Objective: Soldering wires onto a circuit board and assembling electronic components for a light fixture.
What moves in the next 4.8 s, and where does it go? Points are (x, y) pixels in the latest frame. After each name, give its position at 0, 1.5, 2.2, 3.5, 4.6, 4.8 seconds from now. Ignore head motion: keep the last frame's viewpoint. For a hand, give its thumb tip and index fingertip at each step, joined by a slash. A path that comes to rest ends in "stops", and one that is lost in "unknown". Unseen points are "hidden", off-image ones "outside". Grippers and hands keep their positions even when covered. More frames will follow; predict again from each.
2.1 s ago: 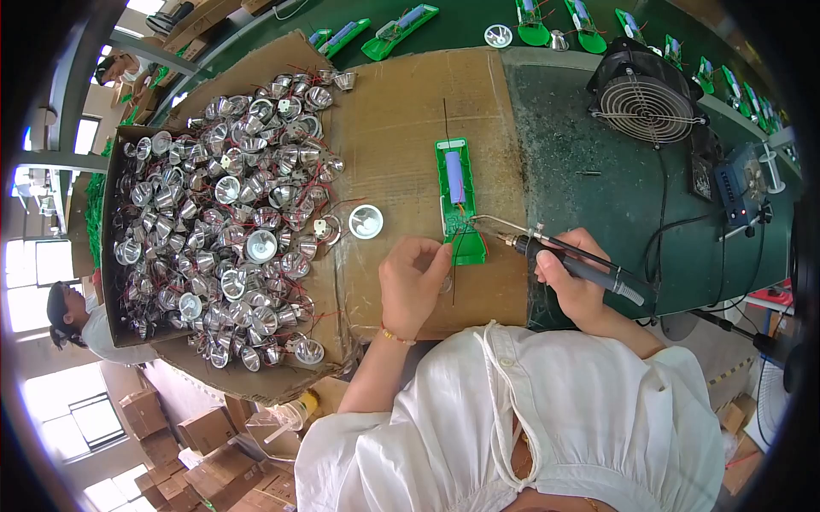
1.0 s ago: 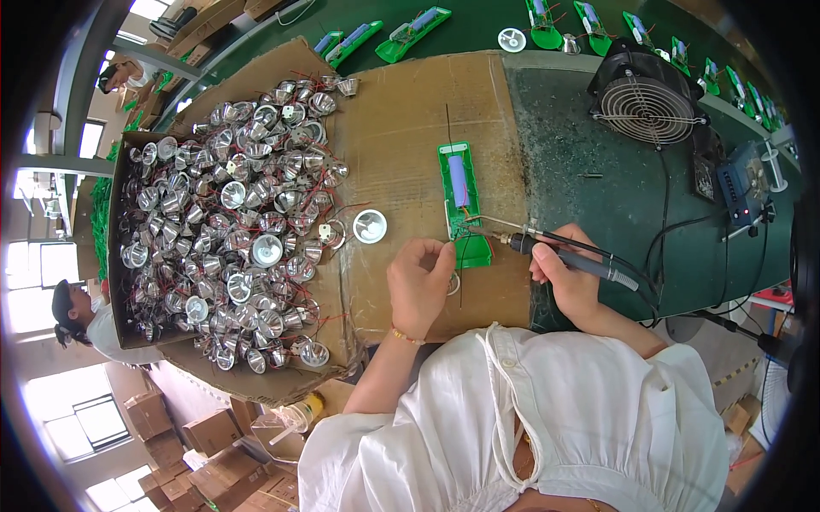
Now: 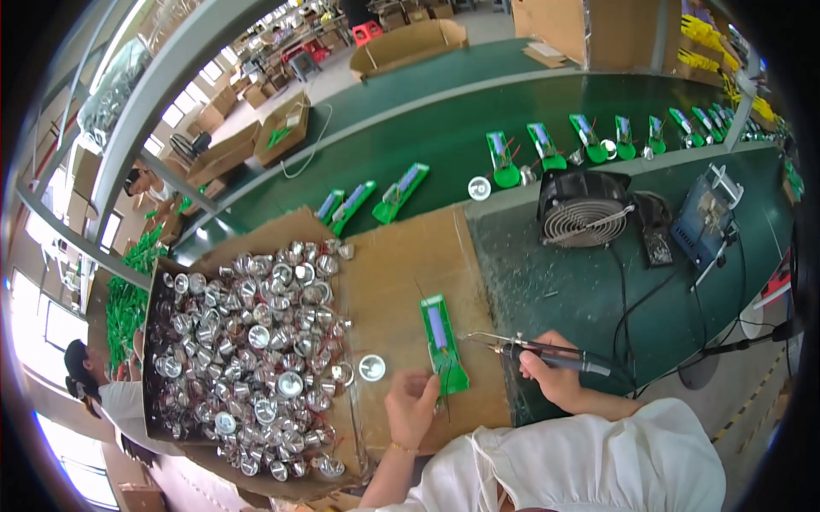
soldering iron: (548, 356) (546, 336) (549, 332) (555, 342) (523, 333) (521, 333)
green housing with battery: (443, 343) (491, 161) stops
green housing with battery: (401, 192) (415, 208) (433, 307) stops
silver reflector with wires: hidden hidden (379, 375) (400, 395) hidden hidden
left hand: (432, 373)/(429, 375) (407, 239)/(396, 219) (387, 376)/(362, 363) (397, 369)/(397, 372) (430, 342)/(428, 346) (430, 341)/(429, 347)
right hand: (523, 353)/(530, 352) (521, 329)/(526, 330) (523, 326)/(526, 327) (527, 333)/(533, 331) (493, 331)/(502, 328) (494, 329)/(501, 327)

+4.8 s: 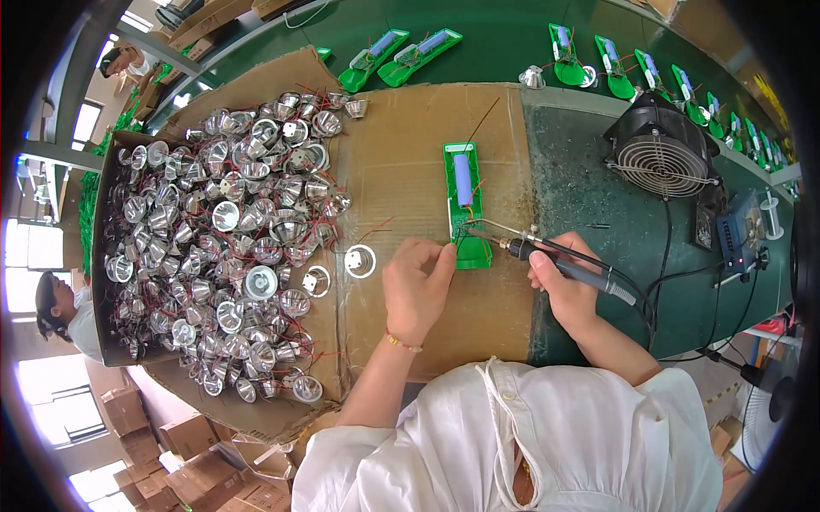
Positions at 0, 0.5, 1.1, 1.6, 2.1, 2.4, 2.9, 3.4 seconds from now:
soldering iron: (565, 266) (573, 269) (577, 274) (575, 278) (589, 277) (607, 286) (592, 277) (603, 273)
green housing with battery: (420, 56) (420, 56) (420, 56) (420, 56) (420, 56) (420, 56) (479, 35) (458, 114)
left hand: (448, 246)/(444, 252) (447, 246)/(441, 252) (456, 246)/(450, 246) (457, 245)/(451, 249) (454, 244)/(448, 247) (438, 246)/(435, 246) (466, 30)/(446, 30) (454, 162)/(443, 172)
right hand: (535, 252)/(541, 251) (542, 254)/(548, 253) (547, 260)/(554, 258) (540, 264)/(549, 259) (562, 262)/(568, 260) (581, 269)/(585, 266) (564, 261)/(572, 260) (578, 254)/(581, 253)

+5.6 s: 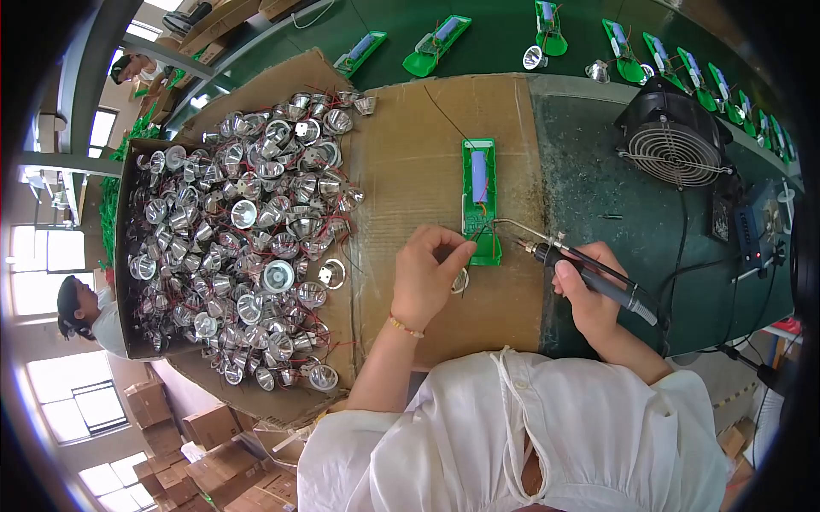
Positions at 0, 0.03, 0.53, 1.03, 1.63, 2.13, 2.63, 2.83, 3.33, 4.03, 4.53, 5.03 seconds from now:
soldering iron: (591, 275) (590, 275) (586, 267) (590, 269) (585, 274) (609, 286) (616, 277) (622, 272) (611, 270) (619, 263) (619, 271) (623, 272)
green housing with battery: (480, 201) (480, 201) (480, 201) (480, 201) (480, 201) (480, 201) (480, 201) (496, 176) (583, 40) stops
green housing with battery: (437, 45) (437, 45) (437, 45) (437, 45) (437, 45) (437, 45) (437, 45) (437, 45) (484, 31) (496, 227) stops
silver reflector with wires: (459, 280) (458, 280) (463, 275) (466, 274) (469, 278) (467, 277) (457, 275) (476, 254) (553, 62) stops
left hand: (466, 241)/(458, 246) (467, 240)/(459, 245) (472, 232)/(461, 239) (476, 230)/(464, 239) (476, 232)/(466, 242) (472, 234)/(460, 243) (467, 221)/(455, 231) (474, 214)/(463, 225) (475, 39)/(460, 17) (423, 225)/(361, 184) (378, 241)/(375, 228) (394, 277)/(366, 262)
right hand: (558, 262)/(566, 258) (558, 262)/(566, 257) (554, 253)/(560, 248) (563, 254)/(569, 253) (554, 260)/(560, 256) (578, 267)/(583, 266) (589, 258)/(594, 258) (597, 254)/(601, 255) (583, 252)/(588, 250) (593, 244)/(596, 247) stops

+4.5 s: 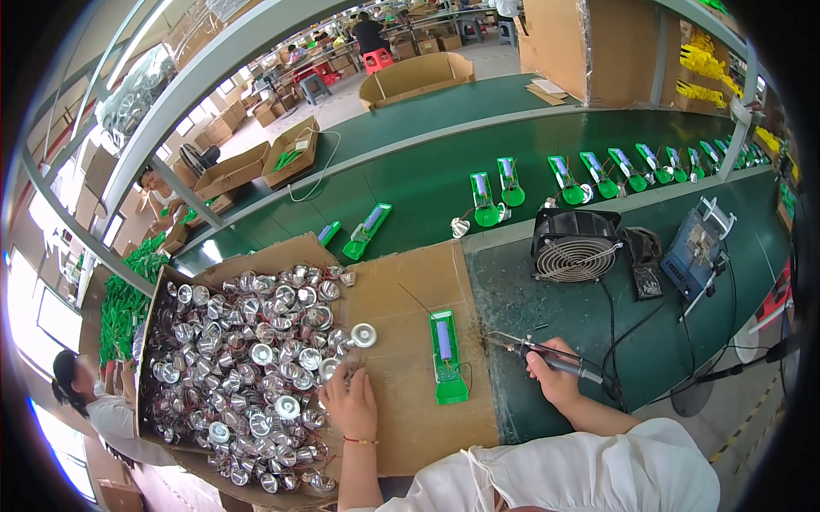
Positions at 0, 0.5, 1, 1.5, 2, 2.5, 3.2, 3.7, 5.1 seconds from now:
soldering iron: (559, 362) (562, 362) (564, 367) (556, 373) (536, 389) (532, 386) (540, 387) (542, 391) (551, 388)
silver reflector with wires: hidden hidden (330, 401) (431, 411) hidden hidden hidden hidden hidden
left hand: (364, 377)/(360, 368) (379, 406)/(355, 395) (336, 400)/(316, 388) (428, 392)/(421, 386) (442, 380)/(438, 385) (444, 381)/(440, 387) (441, 380)/(436, 386) (447, 404)/(443, 400) (451, 391)/(440, 397)
right hand: (529, 353)/(535, 352) (531, 353)/(538, 351) (533, 358)/(540, 356) (530, 366)/(536, 361) (505, 388)/(513, 381) (501, 385)/(510, 381) (513, 384)/(519, 379) (514, 386)/(522, 381) (518, 382)/(527, 378)

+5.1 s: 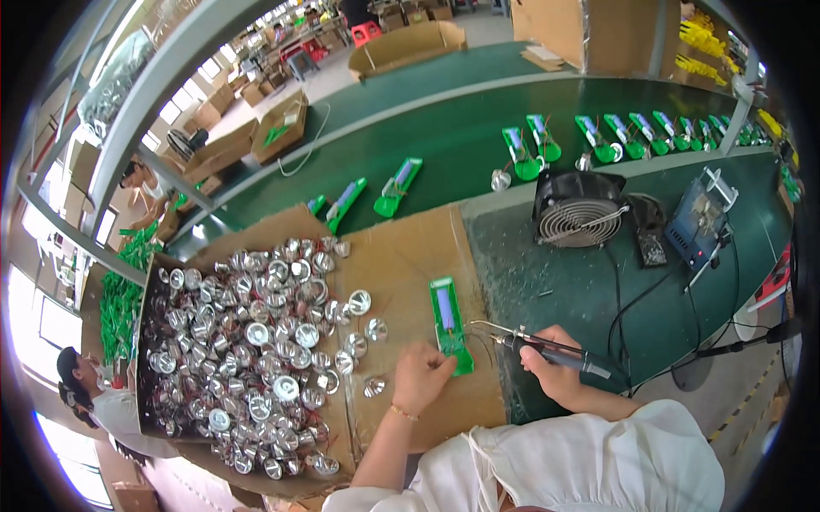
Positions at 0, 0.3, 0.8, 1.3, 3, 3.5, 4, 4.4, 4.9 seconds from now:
soldering iron: (557, 355) (577, 335) (567, 335) (566, 332) (579, 335) (578, 346) (549, 360) (536, 351) (529, 345)
green housing with battery: (450, 325) (450, 325) (468, 176) (491, 164) stops
green housing with battery: (398, 187) (398, 187) (398, 187) (409, 195) (446, 309) stops
silver reflector with wires: hidden (431, 383) (447, 210) (462, 191) stops
silver reflector with wires: (374, 387) (374, 387) hidden hidden hidden (398, 394) (416, 384) (432, 374) hidden
left hand: (453, 359)/(442, 366) (440, 356)/(433, 362) (441, 192)/(432, 190) (409, 221)/(402, 192) (396, 409)/(400, 385) (398, 371)/(393, 371) (425, 341)/(425, 344) (437, 340)/(434, 345) (435, 338)/(431, 345)
right hand: (523, 349)/(531, 344) (550, 324)/(557, 322) (538, 325)/(545, 323) (535, 325)/(541, 322) (547, 324)/(553, 324) (549, 334)/(555, 335) (518, 357)/(523, 345) (505, 346)/(516, 340) (495, 342)/(507, 340)

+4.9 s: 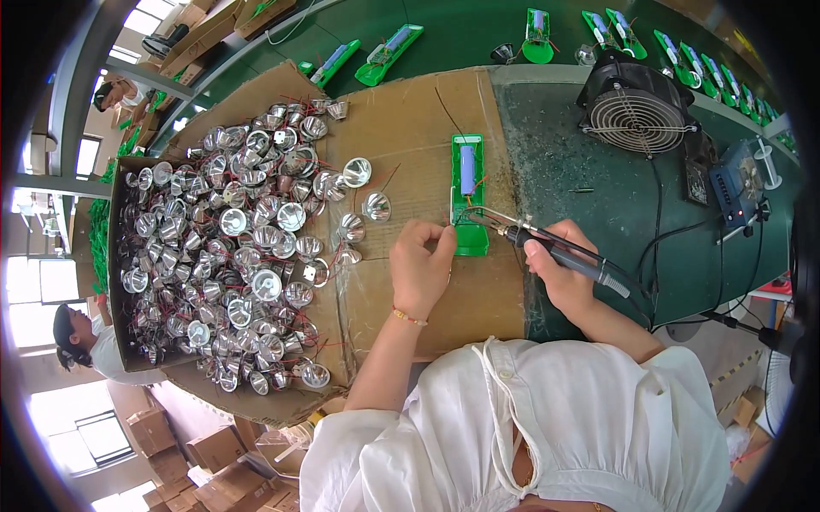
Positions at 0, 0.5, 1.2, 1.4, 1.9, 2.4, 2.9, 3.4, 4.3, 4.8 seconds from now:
soldering iron: (564, 256) (563, 255) (577, 263) (572, 262) (573, 266) (594, 264) (595, 256) (595, 251) (595, 250) (596, 243)
green housing with battery: (469, 195) (469, 195) (469, 195) (469, 195) (469, 195) (469, 195) (469, 195) (472, 195) (520, 35) (520, 35)
green housing with battery: (389, 54) (389, 54) (389, 54) (389, 54) (389, 54) (389, 54) (389, 54) (389, 54) (435, 43) (465, 199)
silver reflector with wires: hidden hidden hidden hidden (452, 277) (450, 271) (447, 276) (452, 275) (498, 74) (498, 74)
left hand: (450, 229)/(443, 237) (448, 230)/(444, 237) (446, 223)/(445, 229) (456, 226)/(451, 228) (466, 233)/(459, 233) (465, 227)/(455, 232) (460, 231)/(449, 235) (456, 237)/(452, 240) (424, 76)/(416, 52) (414, 202)/(371, 167)
right hand: (526, 245)/(538, 244) (529, 244)/(538, 241) (543, 246)/(551, 243) (538, 250)/(547, 247) (539, 252)/(547, 249) (558, 245)/(565, 246) (566, 239)/(572, 240) (568, 234)/(574, 235) (562, 226)/(567, 229) (566, 223)/(571, 224)

